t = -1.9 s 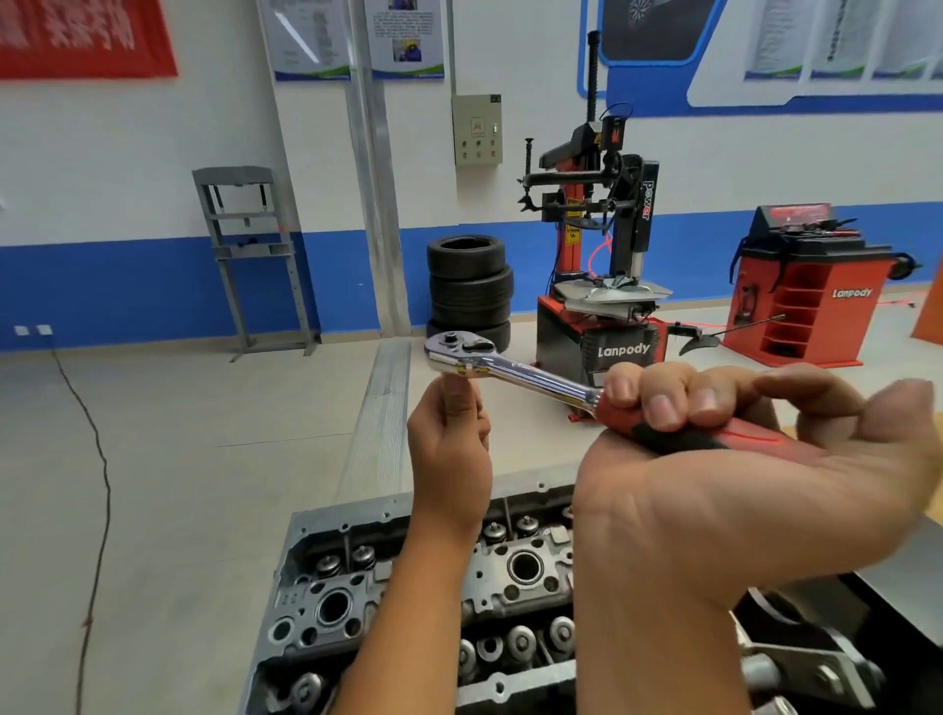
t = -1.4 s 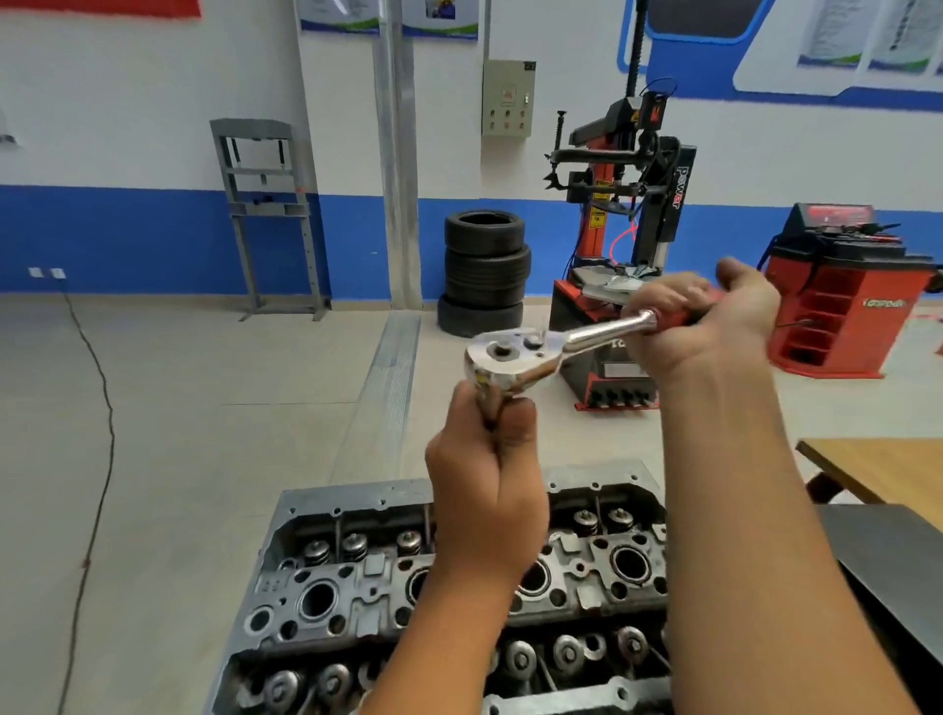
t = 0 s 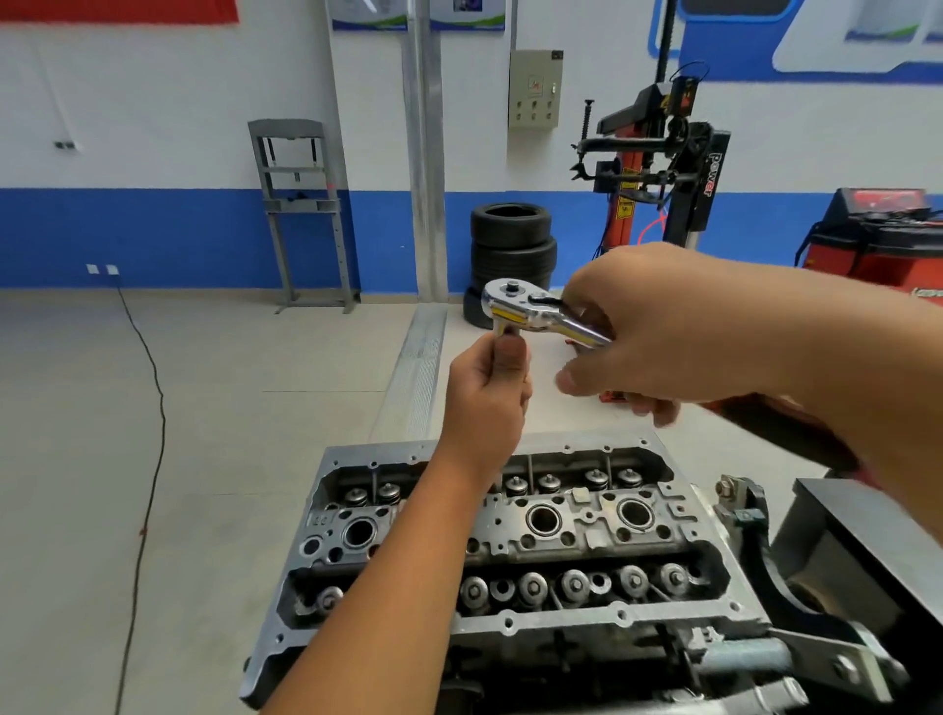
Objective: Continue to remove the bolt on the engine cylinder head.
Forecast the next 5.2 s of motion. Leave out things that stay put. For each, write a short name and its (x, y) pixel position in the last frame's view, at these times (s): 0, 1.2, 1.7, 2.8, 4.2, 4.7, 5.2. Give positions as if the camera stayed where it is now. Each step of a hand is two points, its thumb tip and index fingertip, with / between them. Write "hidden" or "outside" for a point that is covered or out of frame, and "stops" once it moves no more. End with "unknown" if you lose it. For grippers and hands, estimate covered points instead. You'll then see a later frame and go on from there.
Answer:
ratchet wrench with red handle: (597, 339) (612, 457) (526, 570) stops
chrome extension bar with bit socket: (504, 405) (492, 391) (496, 395) (487, 399) (490, 394) (488, 395) (483, 402)
left hand: (515, 325)/(521, 378) (497, 361)/(516, 374) (514, 370)/(520, 369) (503, 408)/(506, 385) (483, 421)/(514, 410) (507, 426)/(517, 418) (506, 446)/(515, 417)
right hand: (556, 371)/(604, 351) (584, 459)/(522, 425) (466, 571)/(464, 541) (484, 303)/(465, 327) (479, 363)/(479, 362) (463, 408)/(479, 397) (474, 408)/(489, 394)

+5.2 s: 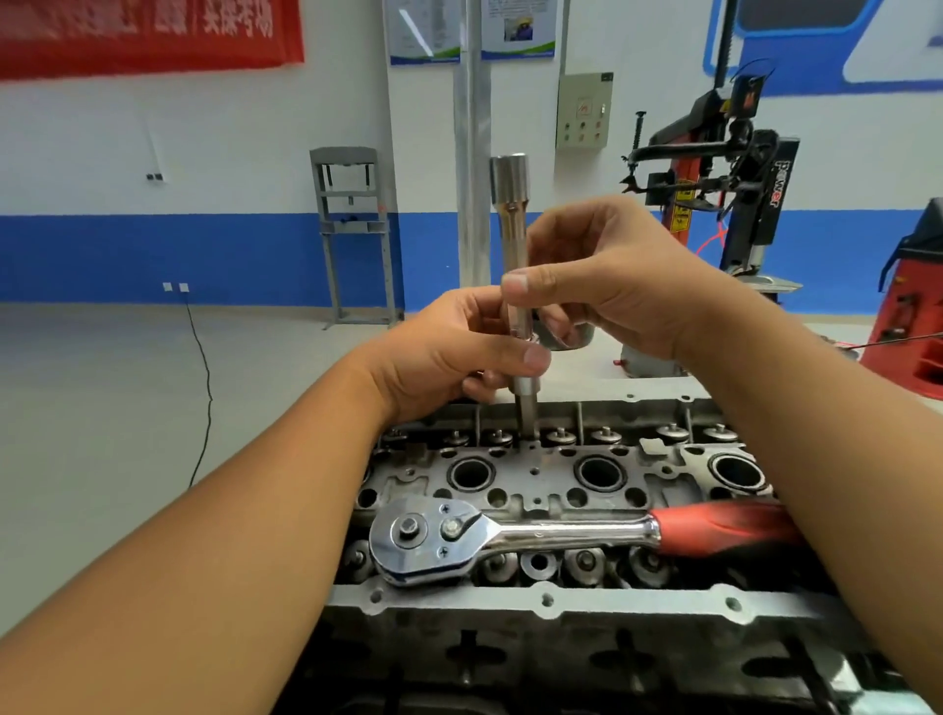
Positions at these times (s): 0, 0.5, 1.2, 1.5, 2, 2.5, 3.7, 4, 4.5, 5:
chrome extension bar with bit socket: (519, 299) (522, 299) (531, 296) (527, 295) (531, 295) stops
left hand: (548, 366)/(561, 335) (548, 346)/(561, 322) (554, 329)/(543, 313) (555, 320)/(556, 303) (555, 326)/(555, 294) (551, 311)/(547, 292) (547, 309)/(560, 293) (534, 294)/(563, 299) (534, 297)/(561, 300) (538, 317)/(567, 311)
right hand: (504, 292)/(526, 286) (515, 279)/(516, 282) (502, 258)/(528, 263) (512, 247)/(515, 261) (513, 256)/(540, 248) (517, 266)/(537, 248) (509, 252)/(530, 263) (508, 251)/(543, 256) (503, 254)/(535, 273) (516, 250)/(515, 242)

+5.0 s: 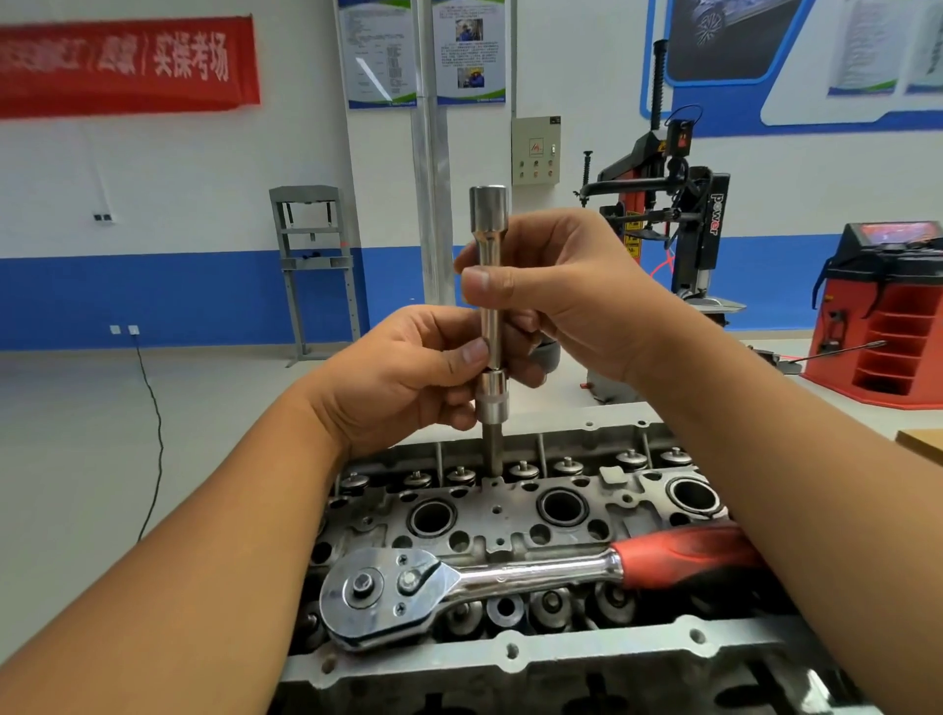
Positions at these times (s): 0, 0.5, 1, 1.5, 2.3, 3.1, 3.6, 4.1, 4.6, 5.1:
left hand: (492, 352)/(521, 344) (496, 363)/(523, 348) (489, 363)/(523, 347) (488, 375)/(519, 349) (490, 371)/(518, 349) (493, 366)/(526, 345) (485, 379)/(521, 350) (503, 387)/(513, 335) (477, 343)/(513, 335) (493, 344)/(514, 326)
right hand: (466, 288)/(465, 280) (469, 295)/(459, 282) (469, 285)/(475, 294) (467, 292)/(465, 295) (464, 310)/(469, 299) (471, 319)/(475, 306) (474, 320)/(475, 302) (468, 306)/(466, 292) (472, 301)/(467, 268) (465, 291)/(468, 285)

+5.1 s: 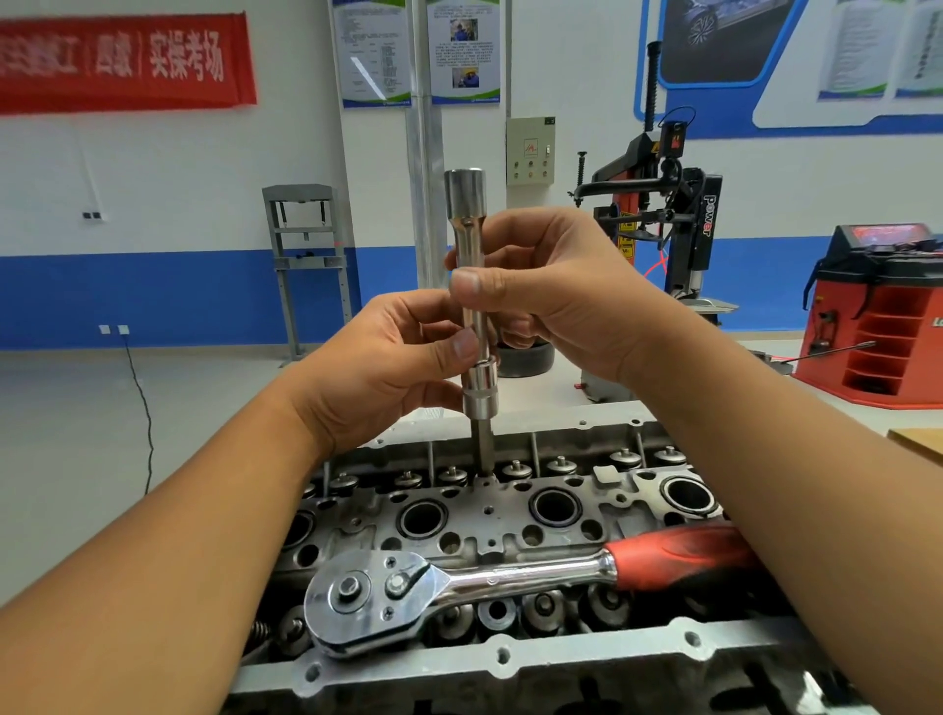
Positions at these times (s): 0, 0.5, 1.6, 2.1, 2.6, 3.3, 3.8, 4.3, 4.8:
left hand: (485, 341)/(506, 323) (489, 348)/(500, 326) (476, 356)/(512, 339) (477, 354)/(517, 343) (476, 342)/(516, 346) (498, 357)/(509, 332) (486, 349)/(499, 334) (479, 346)/(503, 333) (476, 334)/(510, 330)
right hand: (456, 286)/(460, 281) (455, 292)/(456, 290) (456, 295)/(446, 284) (457, 298)/(448, 283) (460, 289)/(449, 278) (451, 282)/(472, 287) (459, 278)/(482, 293) (456, 281)/(488, 287) (458, 276)/(472, 287)

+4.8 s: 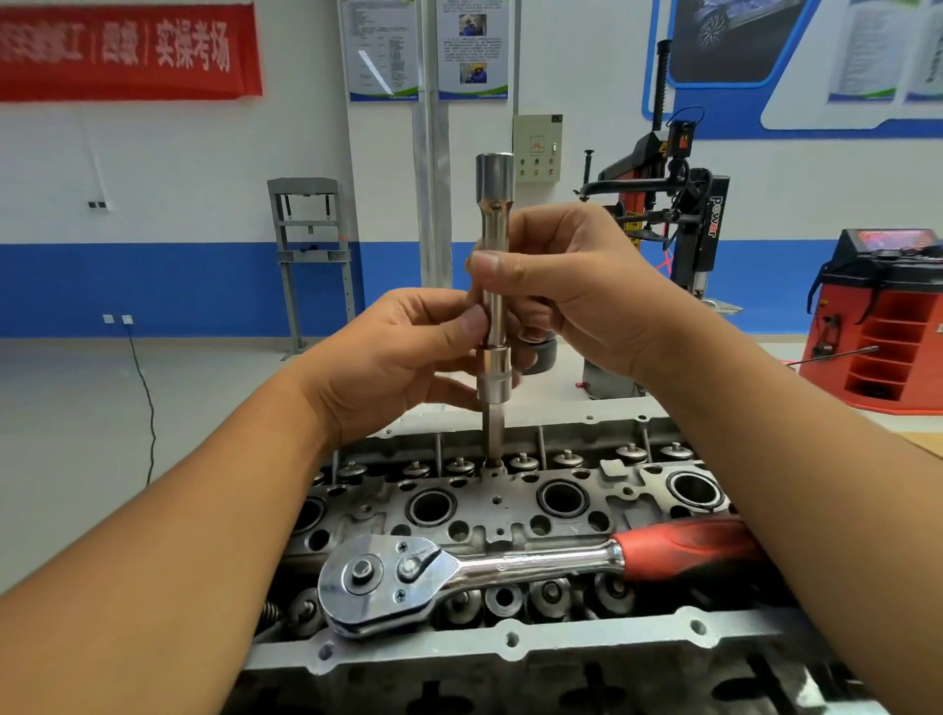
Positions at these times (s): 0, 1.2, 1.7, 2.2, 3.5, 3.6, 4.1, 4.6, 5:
left hand: (488, 326)/(521, 323) (506, 357)/(492, 337) (516, 330)/(512, 323) (510, 334)/(523, 321) (511, 332)/(538, 337) (513, 333)/(537, 330) (523, 328)/(511, 325) (502, 348)/(511, 336) (497, 335)/(524, 338)
right hand: (472, 268)/(485, 279) (470, 267)/(502, 273) (469, 265)/(505, 271) (467, 274)/(482, 280) (472, 258)/(487, 264) (475, 256)/(498, 262) (480, 262)/(498, 271) (472, 263)/(504, 266) (472, 256)/(490, 270)

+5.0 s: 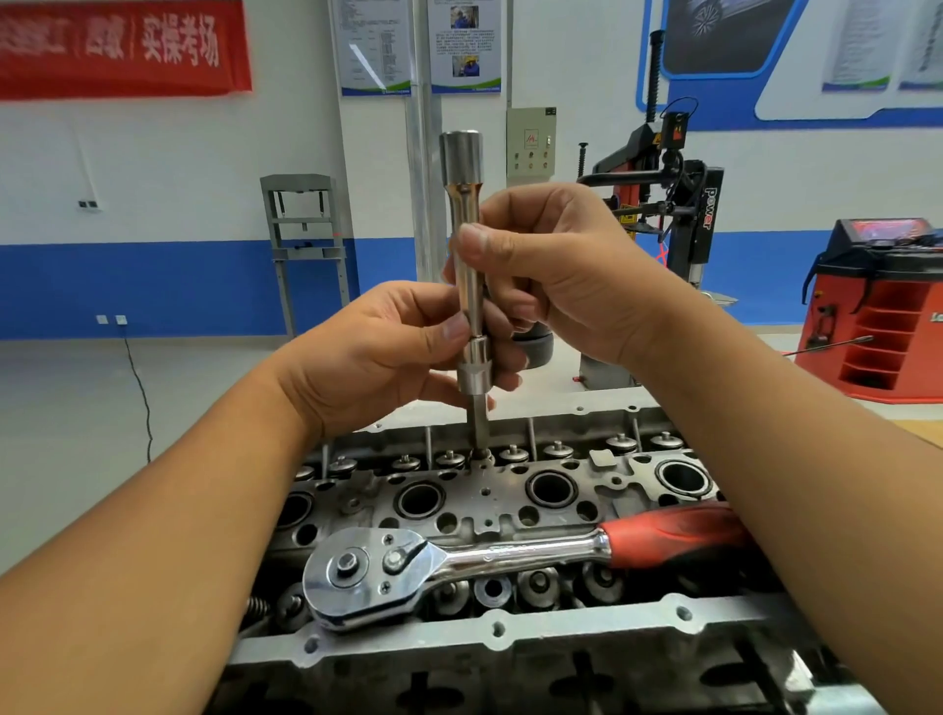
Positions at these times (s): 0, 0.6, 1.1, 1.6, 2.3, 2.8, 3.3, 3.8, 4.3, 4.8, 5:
left hand: (483, 326)/(511, 329) (487, 335)/(502, 314) (487, 301)/(510, 319) (462, 290)/(502, 311) (481, 326)/(502, 314) (480, 311)/(501, 310) (499, 347)/(501, 319) (491, 336)/(512, 319) (474, 333)/(513, 322) (477, 336)/(507, 318) (478, 324)/(503, 313)
right hand: (457, 247)/(475, 260) (453, 265)/(457, 270) (448, 256)/(485, 247) (453, 257)/(478, 260) (439, 264)/(466, 275) (448, 265)/(458, 267) (448, 252)/(458, 255) (452, 246)/(469, 263) (456, 237)/(474, 264) (460, 232)/(469, 256) (458, 253)/(468, 259)

